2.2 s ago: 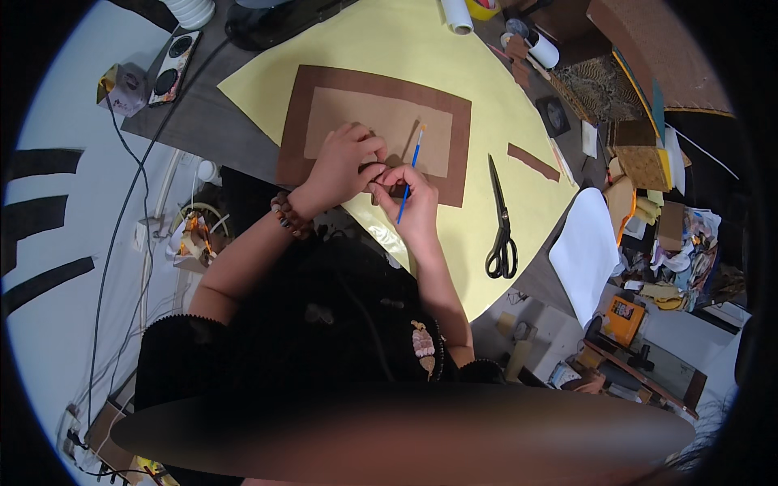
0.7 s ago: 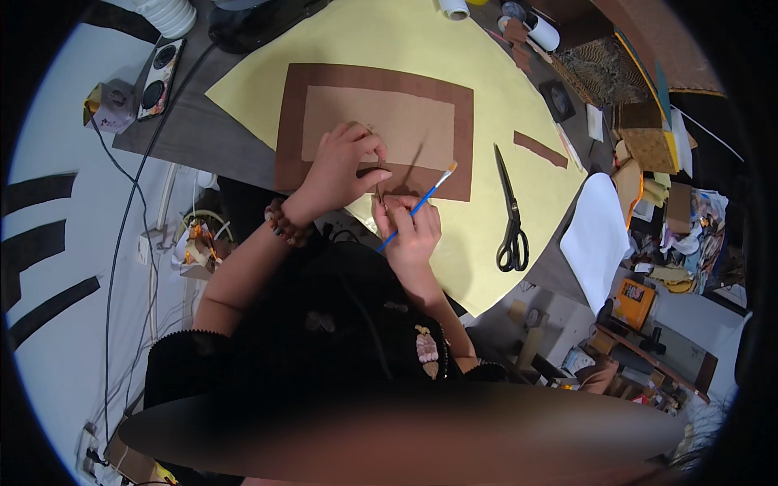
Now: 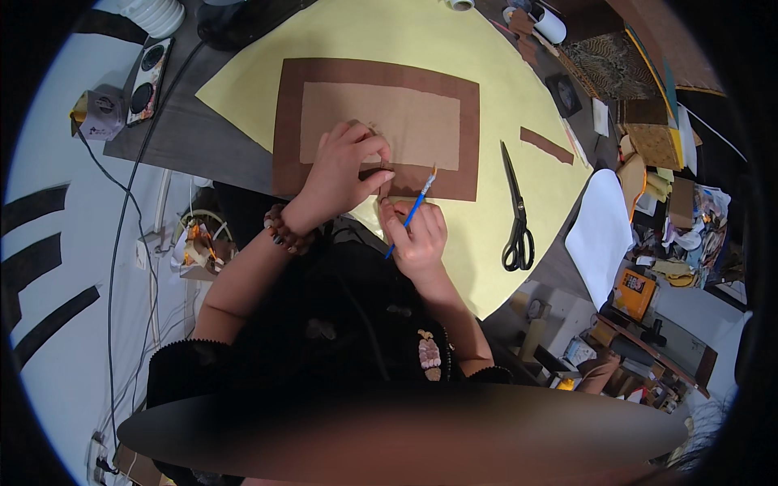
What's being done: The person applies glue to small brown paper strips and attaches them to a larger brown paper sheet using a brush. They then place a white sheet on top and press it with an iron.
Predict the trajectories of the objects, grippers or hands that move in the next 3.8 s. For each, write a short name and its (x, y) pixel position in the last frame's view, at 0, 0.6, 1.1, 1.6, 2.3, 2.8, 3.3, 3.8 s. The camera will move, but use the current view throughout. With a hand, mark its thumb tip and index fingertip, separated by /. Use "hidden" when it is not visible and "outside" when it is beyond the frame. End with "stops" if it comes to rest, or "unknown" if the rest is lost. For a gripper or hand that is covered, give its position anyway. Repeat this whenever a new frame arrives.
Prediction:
blue glue brush: (413, 211) (413, 207) (527, 87) (517, 41) (513, 40) stops
brown fabric scraps: (523, 34) (523, 34) (523, 34) (523, 34) (523, 34) (512, 23) (588, 76) (600, 130)
left hand: (387, 175)/(382, 162) (389, 177)/(386, 159) (390, 187)/(388, 160) (331, 162)/(321, 167) (278, 161)/(289, 181) (286, 168)/(293, 194) (295, 162)/(297, 178) (271, 195)/(291, 154)
right hand: (387, 210)/(387, 205) (385, 213)/(386, 201) (501, 93)/(511, 86) (515, 48)/(516, 48) (519, 42)/(521, 46) (517, 24)/(521, 31) (609, 81)/(606, 83) (495, 137)/(500, 114)

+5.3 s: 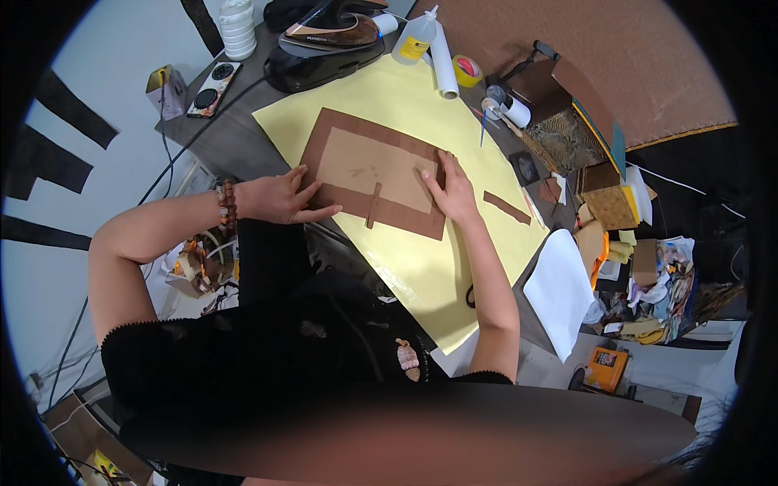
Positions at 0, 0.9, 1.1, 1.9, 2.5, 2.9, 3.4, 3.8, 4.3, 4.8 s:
brown fabric-covered board: (374, 170) (444, 72) (431, 72) (422, 106) (430, 110) (430, 113) (435, 114) stops
small brown tab strip: (373, 205) (492, 154) (442, 166) (398, 192) (412, 197) stops
left hand: (301, 207)/(335, 207) (400, 231)/(409, 175) (351, 134)/(391, 117) (390, 147)/(407, 130) (411, 165)/(413, 134) (411, 162)/(409, 132) (407, 164)/(401, 126) (407, 165)/(400, 126) unknown
right hand: (424, 173)/(445, 152) (453, 142)/(452, 123) (400, 152)/(405, 130) (410, 199)/(409, 182) (411, 200)/(413, 193) (408, 201)/(410, 195) (406, 203)/(407, 198) stops

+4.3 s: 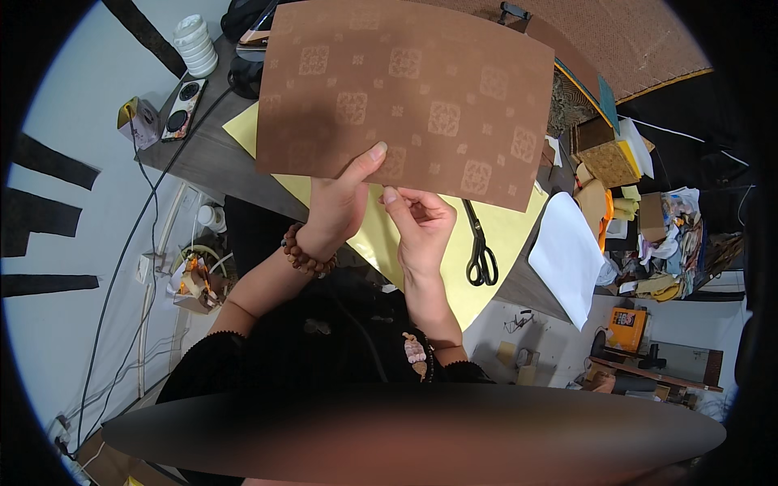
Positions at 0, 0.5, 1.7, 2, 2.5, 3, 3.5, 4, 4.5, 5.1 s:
brown fabric-covered board: (400, 94) (401, 95) (390, 91) (392, 92) (401, 99) (457, 71) (367, 71) (377, 81) (387, 101) (394, 115)
small brown tab strip: (387, 187) (387, 186) (379, 182) (382, 185) (386, 188) (376, 156) (368, 127) (378, 142) (391, 171) (388, 177)
right hand: (386, 193)/(389, 188) (385, 194)/(388, 188) (382, 190)/(380, 182) (387, 187)/(384, 182) (393, 178)/(392, 171) (411, 147)/(422, 134) (388, 179)/(398, 170) (378, 179)/(378, 180) (408, 135)/(420, 128) (400, 143)/(413, 135)

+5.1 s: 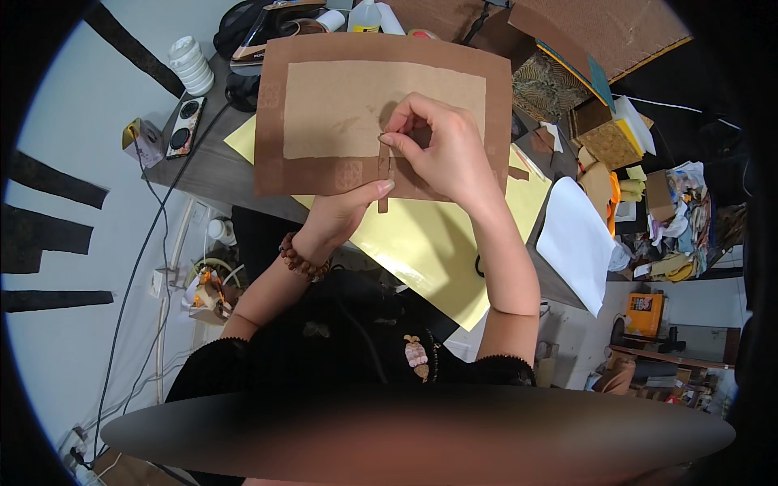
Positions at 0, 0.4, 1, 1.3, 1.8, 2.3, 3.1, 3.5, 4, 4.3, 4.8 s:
brown fabric-covered board: (383, 113) (379, 103) (365, 102) (366, 102) (360, 106) (364, 117) (368, 121) (363, 121) (366, 126) (361, 124) (356, 116)
small brown tab strip: (383, 174) (387, 168) (381, 163) (381, 163) (376, 169) (382, 182) (379, 190) (376, 187) (380, 196) (376, 192) (365, 180)
left hand: (384, 182)/(380, 147) (372, 174)/(382, 149) (376, 178)/(377, 149) (384, 185)/(377, 148) (380, 185)/(375, 154) (386, 198)/(380, 169) (385, 205)/(381, 188) (382, 204)/(380, 185) (381, 213)/(380, 193) (382, 212)/(381, 192) (368, 195)/(362, 165)
right hand: (391, 140)/(402, 130) (404, 163)/(417, 149) (384, 213)/(383, 216) (385, 211)/(382, 214) (395, 191)/(400, 184) (386, 144)/(399, 137) (393, 149)/(400, 140) (370, 183)/(388, 139) (374, 155)/(392, 129) (366, 172)/(386, 136) (510, 163)/(518, 156)

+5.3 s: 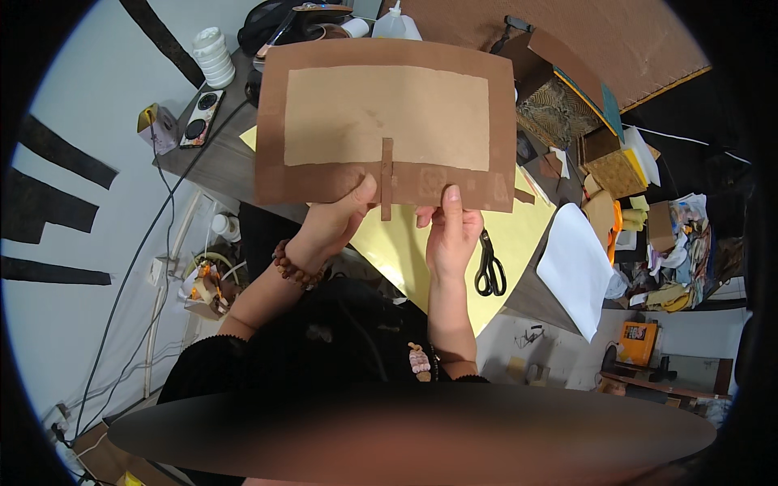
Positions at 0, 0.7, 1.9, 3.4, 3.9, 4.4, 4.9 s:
brown fabric-covered board: (387, 118) (401, 110) (606, 318) outside (540, 472) (534, 450) (534, 449)
small brown tab strip: (387, 179) (389, 171) (593, 339) outside outside (513, 472) (513, 471)
left hand: (378, 187)/(377, 153) (382, 195)/(386, 162) (382, 216)/(381, 215) (563, 375)/(557, 386) unknown
right hand: (454, 187)/(435, 192) (457, 186)/(436, 192) (572, 351)/(564, 344) outside/(488, 484) outside outside outside

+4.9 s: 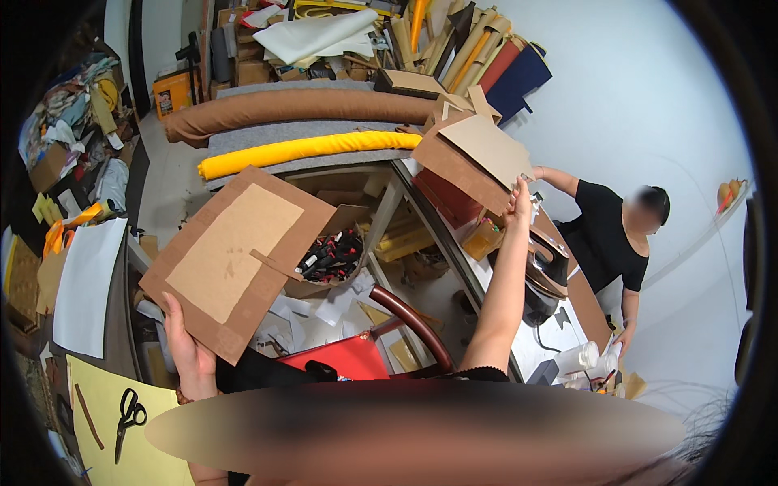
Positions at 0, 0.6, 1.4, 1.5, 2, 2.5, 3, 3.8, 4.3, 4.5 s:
brown fabric-covered board: (236, 254) (250, 226) (494, 140) (489, 145) (488, 140) hidden hidden hidden hidden hidden
small brown tab strip: (276, 265) (295, 229) (518, 153) (515, 159) (511, 152) hidden hidden hidden hidden hidden
black scissors: (125, 422) (125, 422) (125, 422) (125, 422) (125, 422) (127, 417) (128, 413) (110, 406) stops
plain grey-tan cardboard sheet: (489, 147) (513, 55) (345, 17) (342, 24) (147, 138) (51, 406) outside outside outside outside
loose brown fabric sheet: (462, 166) (507, 97) (318, 99) (321, 106) (205, 192) (138, 422) (199, 480) outside outside outside
left hand: (164, 296)/(180, 278) (189, 246)/(203, 232) (459, 133)/(459, 130) (452, 144)/(452, 150) (171, 243)/(186, 217) (89, 469)/(76, 457) outside outside outside outside
right hand: (516, 176)/(510, 184) (552, 84)/(546, 85) (372, 29)/(353, 25) (364, 40)/(345, 36) (199, 121)/(186, 130) (53, 305)/(50, 320) (128, 410)/(116, 401) (146, 455)/(143, 452) (141, 449)/(145, 449) (148, 441)/(153, 438)

